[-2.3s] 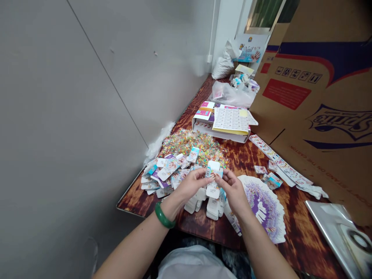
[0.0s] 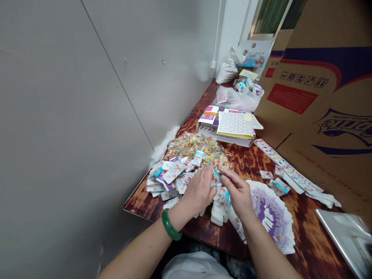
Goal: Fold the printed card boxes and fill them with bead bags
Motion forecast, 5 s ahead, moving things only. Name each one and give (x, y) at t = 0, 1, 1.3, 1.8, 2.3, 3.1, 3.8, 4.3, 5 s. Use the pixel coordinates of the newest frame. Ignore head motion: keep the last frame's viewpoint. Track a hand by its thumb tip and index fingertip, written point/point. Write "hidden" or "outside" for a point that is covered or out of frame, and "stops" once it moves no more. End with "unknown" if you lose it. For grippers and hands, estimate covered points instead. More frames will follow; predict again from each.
small blue and white card box: hidden (222, 190) (227, 189) (224, 189) (220, 180) (220, 182) (214, 178) (179, 166) hidden
left hand: (213, 186)/(217, 168) (220, 192)/(213, 170) (225, 196)/(225, 177) (225, 194)/(227, 188) (219, 180)/(214, 168) (221, 192)/(216, 170) (217, 188)/(215, 168) (183, 169)/(181, 157) (227, 202)/(221, 182)
right hand: (221, 178)/(219, 169) (227, 182)/(228, 180) (228, 184)/(229, 184) (227, 187)/(225, 187) (227, 177)/(229, 171) (224, 176)/(224, 170) (222, 176)/(218, 171) (226, 189)/(227, 182) (229, 186)/(230, 188)

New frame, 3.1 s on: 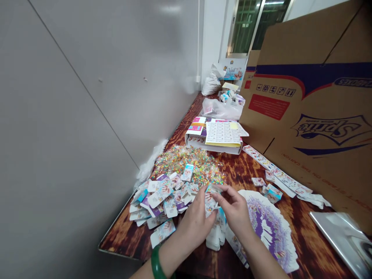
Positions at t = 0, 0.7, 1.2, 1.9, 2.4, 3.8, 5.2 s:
small blue and white card box: (211, 199) (204, 197) (166, 186) hidden hidden hidden hidden
small blue and white card box: hidden hidden (217, 218) (219, 211) (220, 210) (211, 202) hidden
left hand: (213, 211)/(207, 186) (209, 207)/(205, 184) (171, 189)/(167, 175) (222, 221)/(214, 198) (215, 218)/(219, 199) (216, 213)/(210, 189) (178, 194)/(173, 181)
right hand: (214, 193)/(214, 186) (212, 194)/(207, 188) (220, 205)/(220, 196) (222, 202)/(223, 204) (222, 200)/(224, 203) (213, 198)/(213, 190) (219, 201)/(219, 191)

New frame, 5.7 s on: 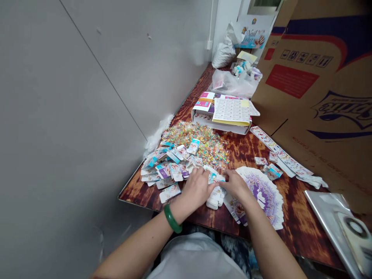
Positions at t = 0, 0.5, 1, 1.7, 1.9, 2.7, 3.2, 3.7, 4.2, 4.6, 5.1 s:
small blue and white card box: (214, 180) (220, 184) (222, 177) (215, 171) (215, 176) (216, 170) (185, 161) hidden hidden hidden hidden
stack of flat purple card boxes: (258, 197) (258, 197) (258, 197) (258, 197) (258, 197) (258, 197) (258, 197) (252, 199) (255, 201) (253, 204) (251, 206)
left hand: (216, 183)/(211, 172) (225, 192)/(214, 172) (218, 186)/(223, 168) (215, 168)/(212, 159) (215, 171)/(213, 166) (214, 181)/(215, 169) (187, 168)/(184, 158) (232, 213)/(236, 196) (235, 207)/(232, 188) (239, 213)/(234, 187) unknown
right hand: (218, 181)/(221, 176) (222, 175)/(224, 177) (220, 170)/(224, 175) (219, 168)/(221, 162) (220, 170)/(219, 166) (220, 165)/(222, 166) (214, 178)/(212, 163) (238, 171)/(239, 165) (239, 180)/(237, 176) (245, 172)/(250, 172) (254, 177)/(255, 179)

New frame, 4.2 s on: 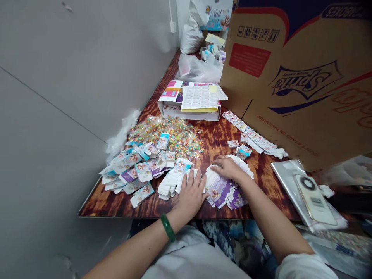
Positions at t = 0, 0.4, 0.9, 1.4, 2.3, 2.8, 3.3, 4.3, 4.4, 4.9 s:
right hand: (212, 166)/(212, 163) (218, 158)/(223, 157) (226, 161)/(229, 162) (238, 164)/(238, 161) (248, 184)/(249, 165) (214, 173)/(210, 167) (248, 173)/(247, 166) (276, 185)/(270, 179) (272, 184)/(267, 179) (230, 170)/(228, 165)

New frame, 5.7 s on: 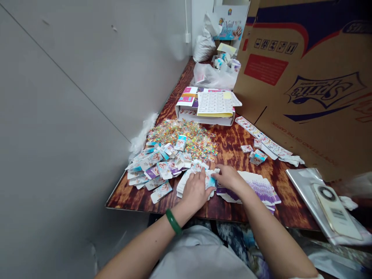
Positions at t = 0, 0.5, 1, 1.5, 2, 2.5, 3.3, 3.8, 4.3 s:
small blue and white card box: (209, 180) (210, 182) (209, 179) (197, 181) (197, 174) (187, 172) (193, 164) stops
left hand: (212, 185)/(205, 168) (206, 185)/(205, 166) (210, 188)/(204, 173) (197, 178)/(213, 180) (205, 188)/(201, 161) (197, 171)/(194, 169) (192, 161)/(191, 154) (198, 174)/(192, 152) (193, 173)/(193, 156)
right hand: (214, 173)/(213, 170) (216, 169)/(216, 166) (214, 176)/(213, 173) (211, 167)/(215, 170) (201, 172)/(197, 165) (193, 167)/(192, 164) (197, 156)/(196, 150) (196, 159)/(198, 154) (195, 157)/(196, 158)

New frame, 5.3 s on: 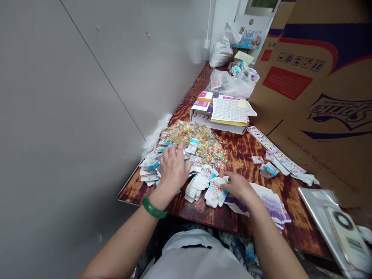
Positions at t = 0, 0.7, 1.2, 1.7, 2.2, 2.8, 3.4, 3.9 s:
small blue and white card box: (217, 191) (221, 186) (217, 183) (214, 174) (214, 179) (212, 169) (214, 168) (204, 165)
left hand: (193, 162)/(185, 146) (222, 194)/(219, 179) (220, 186)/(223, 184) (213, 170)/(207, 160) (215, 174)/(212, 169) (211, 178)/(210, 164) (212, 176)/(211, 161) (203, 170)/(200, 155)
right hand: (223, 184)/(222, 176) (224, 180)/(226, 185) (221, 178)/(221, 182) (219, 169)/(221, 161) (216, 172)/(217, 171) (216, 167)/(216, 165) (220, 163)/(217, 161) (214, 170)/(211, 160)

